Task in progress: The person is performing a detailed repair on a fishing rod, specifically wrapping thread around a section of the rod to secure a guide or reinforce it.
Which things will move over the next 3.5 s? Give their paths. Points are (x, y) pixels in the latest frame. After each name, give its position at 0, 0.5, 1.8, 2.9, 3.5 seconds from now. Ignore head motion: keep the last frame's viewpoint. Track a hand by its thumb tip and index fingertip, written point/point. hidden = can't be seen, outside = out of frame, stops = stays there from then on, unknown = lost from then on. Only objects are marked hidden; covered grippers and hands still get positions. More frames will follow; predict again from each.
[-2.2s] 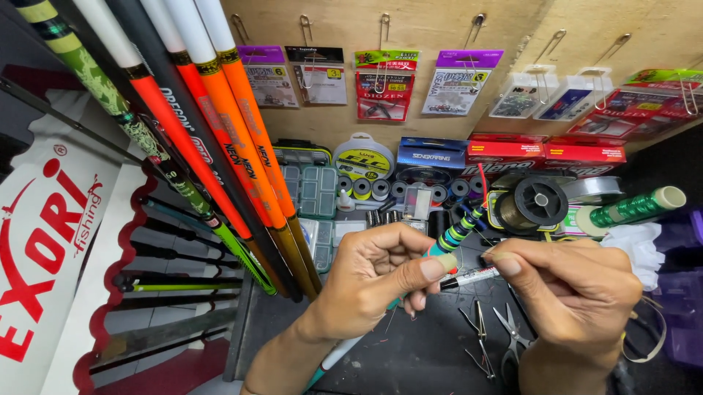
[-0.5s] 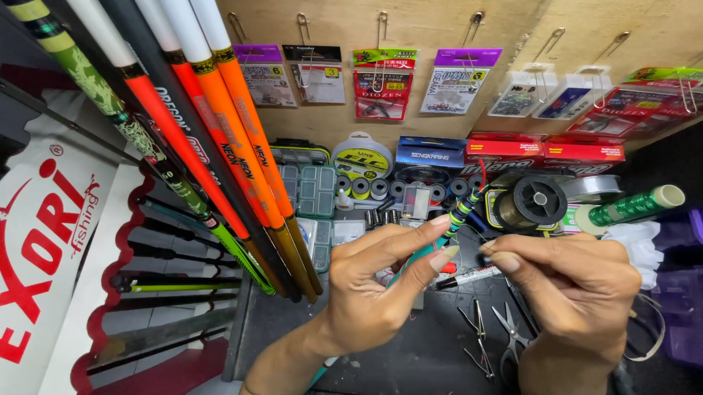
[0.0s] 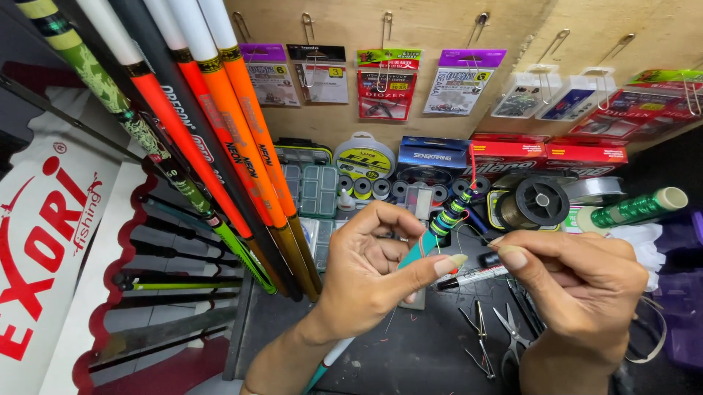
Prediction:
teal and white fishing rod: (393, 285) (403, 290) (408, 294) (419, 312) (431, 310)
left hand: (449, 265)/(419, 236) (460, 279)/(445, 244) (446, 250)/(470, 259) (461, 275)/(480, 291) (468, 288)/(474, 280)
right hand: (504, 245)/(505, 243) (501, 249)/(501, 245) (493, 250)/(490, 239) (496, 266)/(494, 258) (525, 249)/(503, 231)

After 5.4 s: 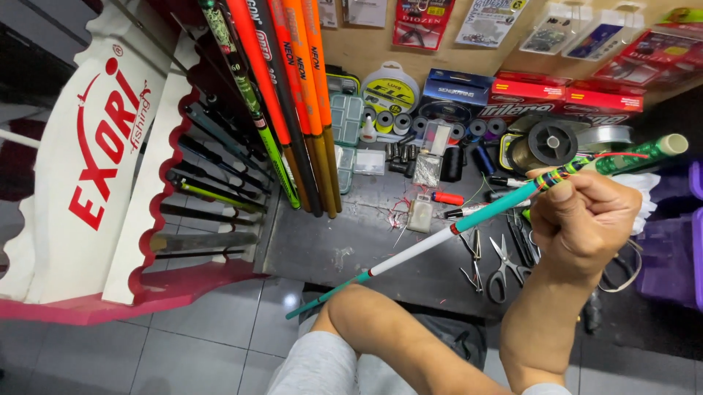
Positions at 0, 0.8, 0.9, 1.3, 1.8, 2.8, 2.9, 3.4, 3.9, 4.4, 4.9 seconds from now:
teal and white fishing rod: (456, 228) (456, 274) (456, 278) (443, 279) (429, 277) (406, 259) (406, 262) (422, 269) (435, 285) (422, 283) (405, 270)
black-handled scissors: (504, 267) (504, 267) (504, 267) (504, 267) (504, 267) (504, 267) (510, 266) (510, 304) (488, 289) (497, 276) (508, 270)
right hand: (559, 188)/(542, 177) (552, 254)/(530, 230) (541, 259)/(528, 237) (519, 245)/(508, 243) (486, 234)/(477, 240) (506, 290)/(525, 267) (507, 291)/(528, 270) (516, 341)/(486, 295) (504, 314)/(454, 287) (507, 302)/(466, 268) (507, 293)/(520, 266)

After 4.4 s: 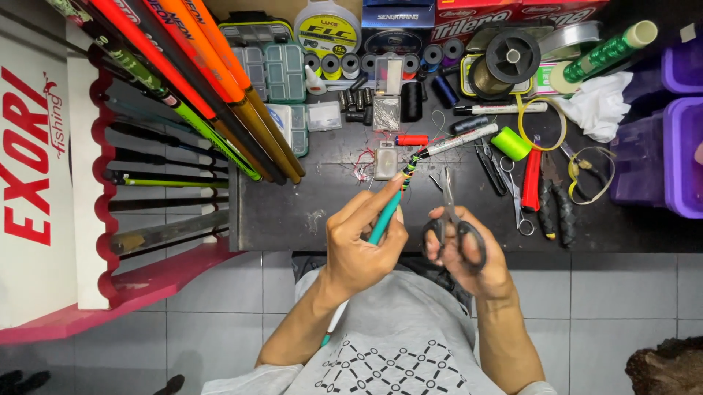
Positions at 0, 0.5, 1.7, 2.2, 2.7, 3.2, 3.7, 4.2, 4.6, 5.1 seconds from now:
teal and white fishing rod: (372, 241) (354, 231) (381, 255) (371, 254) (372, 254) (372, 258) (376, 262) (378, 260) (372, 259) (370, 259)
black-handled scissors: (450, 219) (469, 207) hidden (420, 248) stops
left hand: (395, 211)/(403, 181) (377, 197)/(382, 171) (415, 225)/(425, 197) (402, 221)/(414, 195) (402, 220)/(414, 194) (405, 225)/(410, 197) (409, 232)/(414, 202) (410, 230)/(417, 203) (405, 225)/(417, 199) (406, 225)/(414, 194)
right hand: (469, 240)/(431, 211) (480, 226)/(491, 196) (430, 199)/(424, 213) (425, 201)/(461, 179) (427, 206)/(471, 190) (470, 178)/(480, 167) (445, 194)/(428, 167) (442, 198)/(425, 193) (449, 210)/(436, 208) (498, 222)/(409, 153)

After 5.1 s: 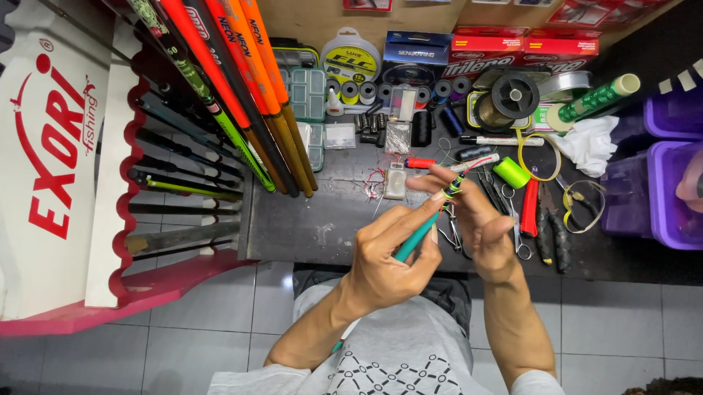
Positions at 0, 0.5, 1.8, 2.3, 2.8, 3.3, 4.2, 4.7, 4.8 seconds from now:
teal and white fishing rod: (398, 259) (394, 250) (336, 226) (378, 238) (392, 237) (379, 233) (411, 251) stops
small silver scissors: (514, 219) (514, 219) (514, 219) (514, 219) (515, 203) (528, 203) hidden hidden hidden
piece of red thread: hidden (458, 226) (359, 226) (345, 203) stops
left hand: (430, 230)/(443, 200) (430, 221)/(434, 188) (353, 192)/(337, 164) (398, 209)/(385, 170) (411, 214)/(415, 224) (404, 209)/(406, 226) (448, 232)/(440, 247) (451, 230)/(464, 214) (451, 234)/(463, 215)
right hand: (517, 230)/(432, 168) (472, 267)/(447, 252) (384, 232)/(386, 224) (511, 209)/(515, 205) (513, 224)/(520, 222) (533, 215)/(540, 226) (471, 205)/(481, 203) (488, 206)/(475, 210) (490, 212)/(472, 211)

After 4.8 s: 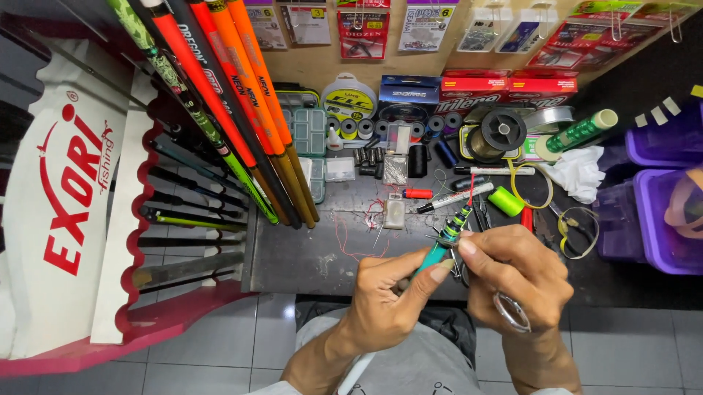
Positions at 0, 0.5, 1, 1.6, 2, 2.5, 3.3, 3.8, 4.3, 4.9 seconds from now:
teal and white fishing rod: (409, 287) (407, 291) (408, 299) (412, 310) (411, 302) (411, 302) (408, 302) (408, 305) (402, 307) (409, 302)
small silver scissors: (495, 291) (521, 307) (525, 359) (547, 374) (548, 346) (540, 337) (534, 361) (513, 371) (491, 354) (554, 354)
left hand: (443, 270)/(453, 251) (436, 274)/(452, 275) (447, 286)/(457, 265) (459, 291)/(458, 269) (445, 285)/(454, 267) (449, 285)/(453, 260) (444, 283)/(454, 267) (449, 288)/(455, 265) (446, 283)/(436, 252) (437, 283)/(457, 268)
right hand: (478, 249)/(461, 248) (465, 252)/(468, 252) (467, 256)/(476, 259) (490, 262)/(475, 266) (474, 257)/(477, 261) (474, 258)/(475, 260) (469, 258)/(472, 258) (469, 259)/(475, 262) (471, 262)/(462, 257) (475, 263)/(484, 262)

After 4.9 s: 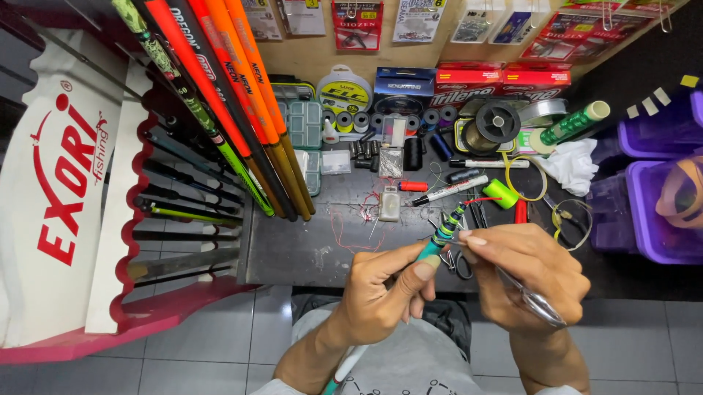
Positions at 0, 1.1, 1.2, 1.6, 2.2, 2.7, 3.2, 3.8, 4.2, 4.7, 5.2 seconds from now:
small silver scissors: (516, 285) (515, 289) (514, 288) (505, 290) (522, 285) (514, 279) (578, 293) (521, 279) (506, 276) (519, 275) (533, 273)
left hand: (428, 266)/(448, 252) (434, 273)/(447, 256) (433, 272)/(444, 252) (439, 267)/(451, 252) (443, 262)/(445, 248) (442, 267)/(453, 253) (435, 265)/(453, 252) (432, 263)/(454, 268) (432, 253)/(441, 275) (429, 254)/(459, 250) (438, 255)/(452, 252)
right hand: (465, 246)/(474, 244) (465, 248)/(472, 246) (463, 248)/(469, 245) (474, 246)/(469, 244) (468, 244)/(479, 243) (469, 239)/(475, 239) (508, 240)/(527, 248) (473, 242)/(478, 237) (466, 234)/(469, 231) (470, 233)/(477, 232) (472, 232)/(483, 231)

